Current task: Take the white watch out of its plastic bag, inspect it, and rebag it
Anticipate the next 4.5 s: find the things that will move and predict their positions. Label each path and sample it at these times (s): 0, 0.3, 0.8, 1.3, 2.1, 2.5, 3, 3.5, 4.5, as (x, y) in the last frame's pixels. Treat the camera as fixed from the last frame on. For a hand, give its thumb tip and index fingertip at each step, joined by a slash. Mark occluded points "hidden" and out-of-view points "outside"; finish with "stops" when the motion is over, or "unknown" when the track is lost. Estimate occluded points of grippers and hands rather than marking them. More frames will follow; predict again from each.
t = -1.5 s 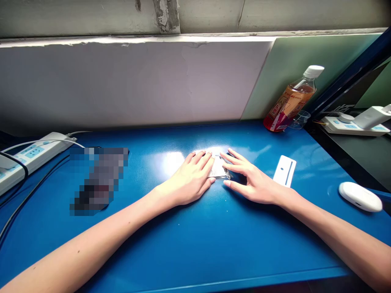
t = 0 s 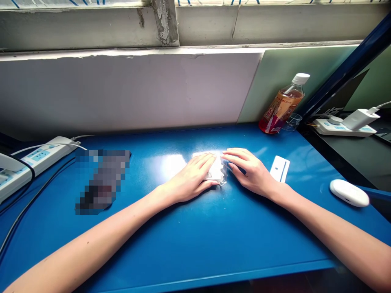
clear plastic bag with white insert: (215, 169) (214, 172) (226, 168) (228, 174) (222, 174) (218, 173) stops
white wristwatch: hidden (216, 173) (231, 164) (228, 170) (223, 170) (219, 170) stops
left hand: (219, 184)/(221, 159) (210, 190)/(220, 157) (204, 187)/(214, 153) (221, 198)/(221, 156) (213, 177)/(214, 160) (209, 171)/(213, 163) (207, 168)/(209, 159) (218, 195)/(214, 158) (216, 193)/(210, 157)
right hand: (230, 166)/(220, 159) (231, 165)/(225, 166) (240, 151)/(238, 151) (230, 153)/(227, 153) (225, 181)/(220, 159) (223, 185)/(220, 158) (223, 185)/(220, 158) (226, 190)/(223, 153) (225, 190)/(220, 155)

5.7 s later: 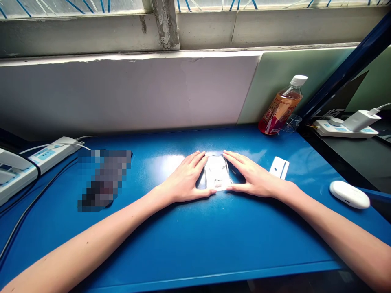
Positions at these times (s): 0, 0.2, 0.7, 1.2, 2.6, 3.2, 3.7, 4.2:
left hand: (215, 194)/(210, 158) (216, 195)/(210, 158) (215, 194)/(209, 158) (214, 194)/(209, 158) (207, 175)/(212, 161) (211, 186)/(211, 160) (212, 188)/(206, 159) (211, 182)/(212, 161)

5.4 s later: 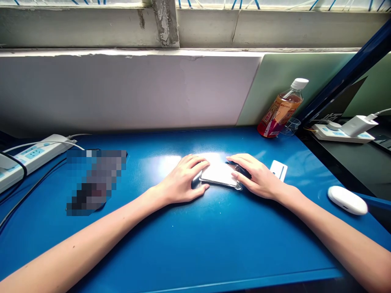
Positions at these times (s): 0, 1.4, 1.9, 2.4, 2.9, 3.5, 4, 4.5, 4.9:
clear plastic bag with white insert: (218, 173) (215, 175) (214, 175) (215, 174) (216, 175) (211, 172) (211, 172) (210, 173) (208, 170)
small round white tag: hidden hidden hidden hidden hidden (231, 179) (231, 185) (236, 188) (236, 188)
left hand: (207, 186)/(213, 167) (210, 191)/(214, 164) (211, 189)/(219, 168) (211, 189)/(221, 169) (210, 189)/(220, 169) (210, 186)/(209, 162) (211, 184)/(212, 165) (212, 185)/(213, 165) (208, 179)/(207, 159)
right hand: (233, 175)/(226, 161) (229, 179)/(221, 168) (231, 171)/(224, 172) (231, 170)/(222, 168) (234, 171)/(225, 168) (230, 175)/(224, 174) (226, 181)/(222, 171) (226, 181)/(223, 175) (236, 174)/(230, 168)

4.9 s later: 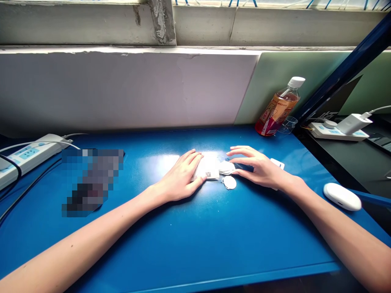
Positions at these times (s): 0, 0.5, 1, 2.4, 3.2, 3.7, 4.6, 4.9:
clear plastic bag with white insert: (206, 168) (208, 173) (209, 172) (211, 173) (193, 167) stops
white wristwatch: (226, 168) (229, 173) (232, 169) (233, 169) (223, 144) (215, 148) (212, 150) (211, 151)
left hand: (206, 178)/(205, 158) (208, 183)/(210, 161) (209, 182)/(208, 161) (210, 177)/(216, 161) (227, 165)/(234, 174) (224, 166)/(230, 178) (223, 170)/(234, 184) (221, 173)/(232, 185)
right hand: (233, 173)/(228, 166) (226, 181)/(221, 168) (231, 178)/(226, 166) (233, 176)/(228, 166) (226, 112)/(207, 142) (213, 135)/(194, 138) (212, 135)/(192, 145) (213, 135)/(191, 143)

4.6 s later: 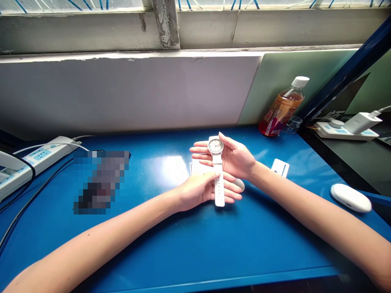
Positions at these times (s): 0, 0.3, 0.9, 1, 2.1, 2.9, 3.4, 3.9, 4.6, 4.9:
left hand: (227, 170)/(239, 184) (226, 173)/(237, 185) (225, 175)/(238, 186) (225, 174)/(237, 185) (226, 169)/(230, 172) (227, 177)/(238, 180) (223, 173)/(234, 175) (225, 175)/(237, 179) (224, 172)/(232, 174) (223, 173)/(232, 175)
right hand: (216, 136)/(196, 145) (217, 136)/(195, 144) (220, 134)/(195, 149) (220, 133)/(195, 149) (215, 134)/(204, 139) (208, 155)/(196, 144) (222, 127)/(199, 140) (222, 126)/(199, 145) stops

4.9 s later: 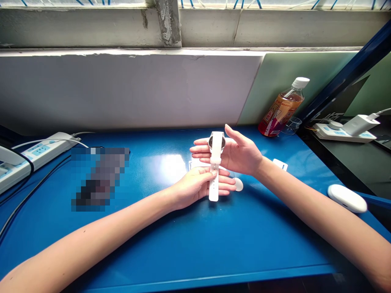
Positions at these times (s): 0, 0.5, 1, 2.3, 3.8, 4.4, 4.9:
clear plastic bag with white insert: (197, 163) (197, 163) (197, 163) (197, 163) (216, 173) stops
white wristwatch: (216, 147) (215, 147) (231, 139) (215, 154) (229, 172) (237, 163) (229, 167)
left hand: (222, 171)/(231, 174) (224, 171)/(232, 176) (201, 151)/(231, 171) (231, 172)/(232, 177) (214, 179)/(227, 166) (213, 183)/(219, 167) (211, 182)/(219, 166)
right hand: (222, 125)/(198, 144) (218, 133)/(200, 139) (232, 112)/(232, 123) (217, 130)/(200, 140) (232, 171)/(228, 170) (247, 159)/(243, 158) (236, 165)/(232, 164)

